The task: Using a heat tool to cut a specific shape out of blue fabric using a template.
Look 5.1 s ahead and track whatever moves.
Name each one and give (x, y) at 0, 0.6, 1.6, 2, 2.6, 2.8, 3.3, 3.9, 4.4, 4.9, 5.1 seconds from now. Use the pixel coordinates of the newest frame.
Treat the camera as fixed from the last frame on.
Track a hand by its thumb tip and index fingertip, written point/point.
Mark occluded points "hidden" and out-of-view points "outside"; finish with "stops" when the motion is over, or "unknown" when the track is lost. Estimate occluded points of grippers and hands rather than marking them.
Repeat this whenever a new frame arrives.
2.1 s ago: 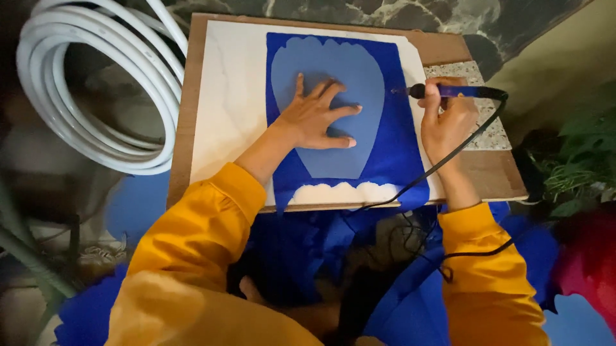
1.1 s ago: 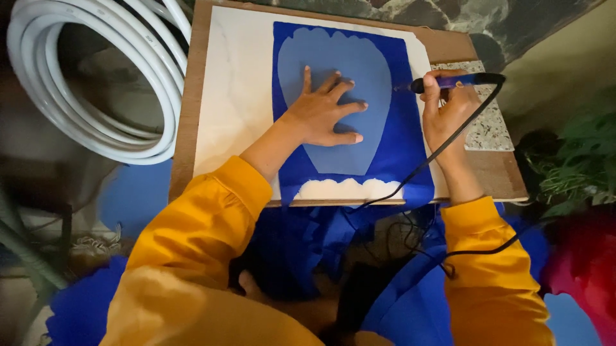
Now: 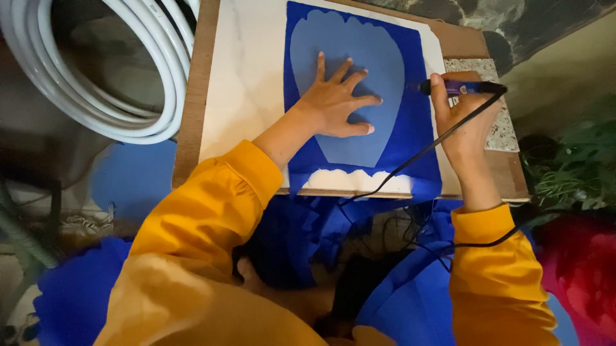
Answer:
blue soldering iron: (452, 87) (451, 96) (446, 111) (446, 116) (453, 130) (452, 136) (448, 148) (437, 163) (435, 173) (433, 181) (431, 182)
right hand: (435, 74)/(451, 105) (434, 84)/(442, 94) (426, 98)/(435, 106) (428, 103)/(437, 112) (442, 114)/(448, 122) (441, 121)/(446, 126) (437, 134)/(442, 138) (425, 149)/(431, 148) (422, 159)/(426, 157) (418, 165)/(425, 163) (416, 165)/(424, 164)

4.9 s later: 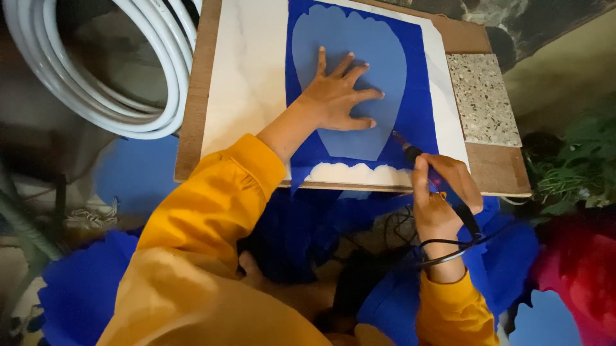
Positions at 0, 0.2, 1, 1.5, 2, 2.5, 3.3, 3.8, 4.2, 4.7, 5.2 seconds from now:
blue soldering iron: (434, 176) (432, 177) (430, 188) (426, 199) (425, 209) (470, 195) (434, 177) (483, 159) (445, 131) (443, 129) (509, 99)
light blue scalloped template: (349, 79) (349, 79) (349, 79) (349, 79) (349, 79) (349, 79) (346, 83) (346, 92) (340, 108) (336, 111) (336, 119)
dark blue fabric sheet: (360, 96) (360, 96) (360, 96) (360, 96) (360, 96) (360, 96) (360, 101) (356, 113) (351, 127) (349, 132) (347, 139)
left hand: (374, 126)/(379, 94) (373, 131)/(379, 94) (372, 139)/(379, 93) (371, 139)/(378, 92) (371, 139)/(378, 92) (372, 137)/(379, 93) (371, 139)/(380, 96) (369, 146)/(377, 109) (370, 136)/(365, 115) (379, 121)/(383, 98) (382, 117)/(385, 88)
right hand: (419, 160)/(427, 157) (417, 160)/(425, 158) (412, 169)/(420, 172) (407, 181)/(415, 180) (405, 189)/(413, 189) (462, 186)/(469, 173) (418, 182)/(425, 174) (462, 157)/(462, 147) (431, 133)/(427, 123) (426, 130)/(431, 123) (497, 89)/(496, 61)

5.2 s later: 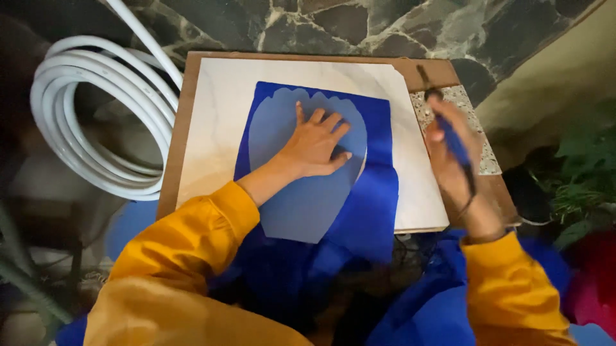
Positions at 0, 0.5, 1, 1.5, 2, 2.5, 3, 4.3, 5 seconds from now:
blue soldering iron: (449, 133) (415, 76) (424, 82) (413, 88) (412, 90) (407, 96) (408, 99) (403, 108) (401, 126)
right hand: (434, 126)/(432, 99) (407, 75)/(409, 71) (405, 83)/(409, 81) (392, 89)/(396, 88) (390, 92)/(395, 89) (380, 94)/(388, 95) (379, 99)/(388, 98) (381, 113)/(386, 101) (376, 130)/(385, 119)

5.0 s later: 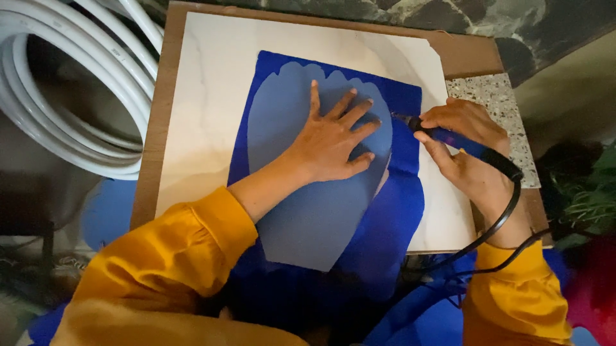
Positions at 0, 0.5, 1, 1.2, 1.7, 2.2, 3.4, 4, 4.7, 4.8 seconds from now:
blue soldering iron: (447, 137) (448, 146) (450, 160) (449, 163) (446, 177) (440, 203) (460, 134) (462, 157) (462, 184) (460, 187)
right hand: (412, 137)/(427, 126) (416, 146)/(430, 136) (416, 157)/(427, 146) (415, 163)/(427, 150) (409, 173)/(423, 165) (404, 192)/(412, 186) (432, 125)/(444, 126) (435, 148)/(447, 149) (432, 171)/(447, 172) (431, 172)/(445, 175)

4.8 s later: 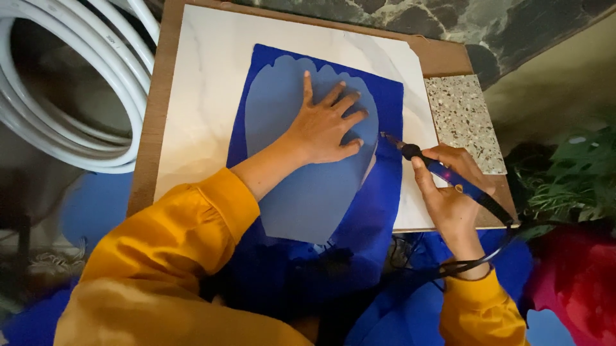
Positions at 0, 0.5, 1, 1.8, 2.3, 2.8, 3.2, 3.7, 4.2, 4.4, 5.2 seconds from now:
blue soldering iron: (437, 169) (449, 185) (439, 113) (410, 142) (428, 138) (419, 148) (424, 139) (480, 71) (462, 83) (485, 77) (458, 97)
light blue scalloped template: (309, 147) (309, 147) (309, 147) (309, 147) (309, 147) (307, 169) stops
dark blue fabric sheet: (318, 164) (318, 164) (318, 164) (316, 167) (316, 168) (312, 184) stops
left hand: (357, 142)/(364, 116) (357, 143)/(363, 115) (356, 144)/(362, 117) (353, 144)/(360, 120) (354, 147)/(363, 122) (352, 169)/(365, 147) (352, 170)/(367, 146) (351, 172)/(363, 136) stops
right hand: (412, 157)/(424, 158) (425, 167)/(437, 161) (449, 102)/(431, 94) (396, 143)/(394, 133) (412, 135)/(411, 129) (401, 151)/(406, 143) (406, 140)/(410, 135) (486, 70)/(463, 62) (453, 85)/(465, 74) (493, 73)/(481, 66) (437, 92)/(443, 92)

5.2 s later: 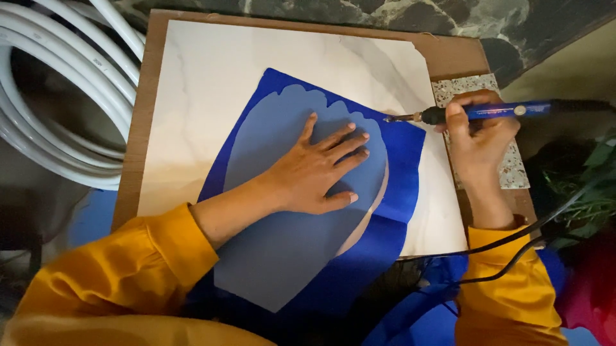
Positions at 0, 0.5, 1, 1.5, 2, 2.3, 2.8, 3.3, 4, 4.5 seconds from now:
blue soldering iron: (474, 112) (469, 114) (460, 129) (460, 141) (463, 147) (473, 145) (433, 133) (417, 122) (460, 115) (455, 116)
right hand: (449, 107)/(457, 107) (441, 111)/(451, 109) (435, 123)/(445, 119) (429, 133)/(439, 132) (433, 141)/(444, 141) (440, 138)/(453, 141) (416, 120)/(404, 113) (398, 122)/(397, 110) (448, 101)/(433, 108) (446, 101)/(430, 110)

